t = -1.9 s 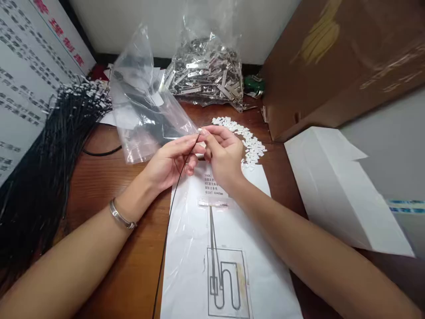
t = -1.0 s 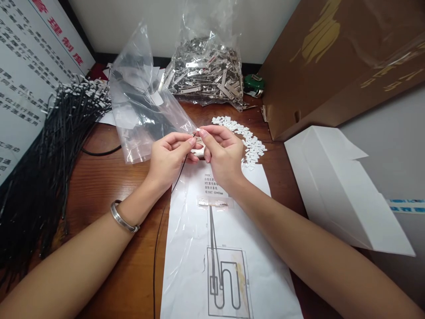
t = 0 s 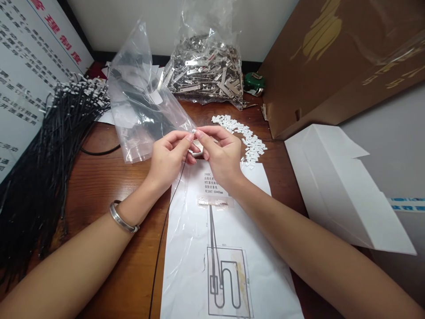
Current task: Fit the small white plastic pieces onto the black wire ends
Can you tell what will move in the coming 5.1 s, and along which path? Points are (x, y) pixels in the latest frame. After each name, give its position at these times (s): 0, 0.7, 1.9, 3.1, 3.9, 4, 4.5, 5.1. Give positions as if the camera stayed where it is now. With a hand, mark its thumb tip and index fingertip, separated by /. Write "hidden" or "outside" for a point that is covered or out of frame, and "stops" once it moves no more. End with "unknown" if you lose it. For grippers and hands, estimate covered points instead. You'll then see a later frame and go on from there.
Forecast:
black wire: (165, 214) (183, 215) (180, 215) (174, 215) (173, 216) (173, 216) (172, 216) (169, 216)
right hand: (194, 131)/(197, 133) (193, 130)/(197, 133) (194, 131)/(197, 133) (194, 132)/(196, 135) (192, 134)/(195, 137) (192, 135)/(196, 137) (193, 137)/(193, 139) (194, 132)/(195, 141)

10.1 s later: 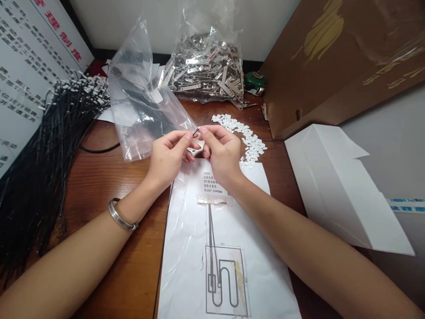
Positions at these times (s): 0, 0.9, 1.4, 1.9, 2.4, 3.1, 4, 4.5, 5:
black wire: (167, 214) (169, 213) (156, 192) (32, 135) hidden hidden hidden hidden hidden
small white plastic piece: (198, 129) (207, 126) hidden hidden hidden hidden hidden hidden hidden
left hand: (194, 134)/(196, 138) (206, 141)/(205, 146) (188, 150)/(196, 136) (31, 80)/outside (164, 156)/(162, 157) (163, 151)/(163, 151) (161, 148)/(160, 150) stops
right hand: (198, 125)/(199, 133) (209, 118)/(210, 128) (240, 112)/(227, 122) (217, 118)/(216, 124) (184, 143)/(186, 148) (181, 153)/(178, 156) (180, 152)/(173, 147) (181, 151)/(174, 150) (177, 158)/(168, 145)

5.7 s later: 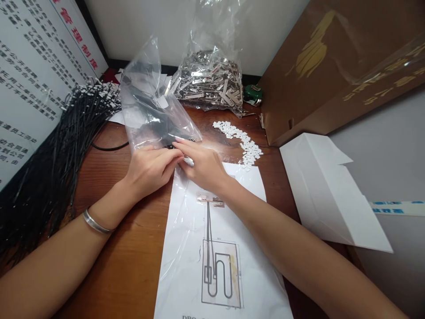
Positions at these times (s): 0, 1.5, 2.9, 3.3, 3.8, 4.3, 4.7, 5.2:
black wire: hidden (187, 149) (207, 149) (206, 160) (171, 191) (167, 188) (164, 225) (167, 227)
left hand: (180, 157)/(179, 158) (176, 152)/(178, 149) (179, 159)/(173, 146) (189, 183)/(184, 186) (173, 148)/(177, 151) (182, 168)/(175, 175) (184, 151)/(183, 148) (184, 149)/(180, 148)
right hand: (180, 158)/(171, 145) (189, 147)/(181, 152) (238, 122)/(225, 139) (241, 120)/(228, 133) (166, 174)/(172, 186) (185, 141)/(182, 145) (169, 163)/(182, 176) (186, 145)/(185, 147)

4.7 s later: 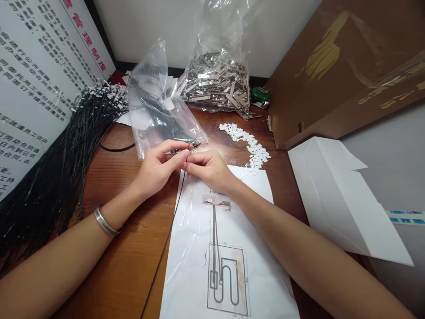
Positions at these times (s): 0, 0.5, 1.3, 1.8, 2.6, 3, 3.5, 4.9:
black wire: (171, 227) (174, 229) (163, 226) (164, 226) (160, 227) (160, 227) (157, 225) (144, 227)
small white plastic piece: hidden hidden hidden hidden (238, 137) (237, 139) (187, 147) (190, 162)
left hand: (192, 153)/(190, 150) (192, 151)/(187, 150) (193, 157)/(188, 159) (193, 156)/(191, 157) (194, 157)/(191, 159) (194, 157)/(192, 160) (190, 154)/(189, 156) (193, 165)/(187, 172)
right hand: (176, 165)/(188, 178) (193, 147)/(192, 149) (185, 154)/(183, 154) (186, 152)/(186, 154) (240, 138)/(239, 138) (241, 143)/(240, 143) (185, 144)/(188, 145) (191, 161)/(193, 165)

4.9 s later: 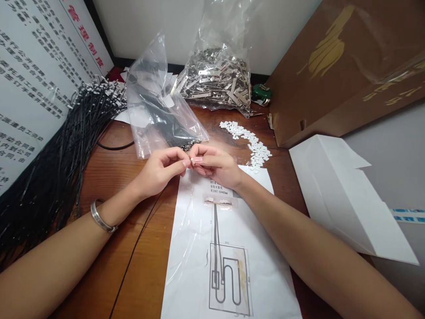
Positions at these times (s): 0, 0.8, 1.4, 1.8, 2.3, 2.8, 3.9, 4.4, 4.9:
black wire: (143, 227) (142, 228) (133, 229) (132, 228) (135, 229) (134, 229) (130, 228) stops

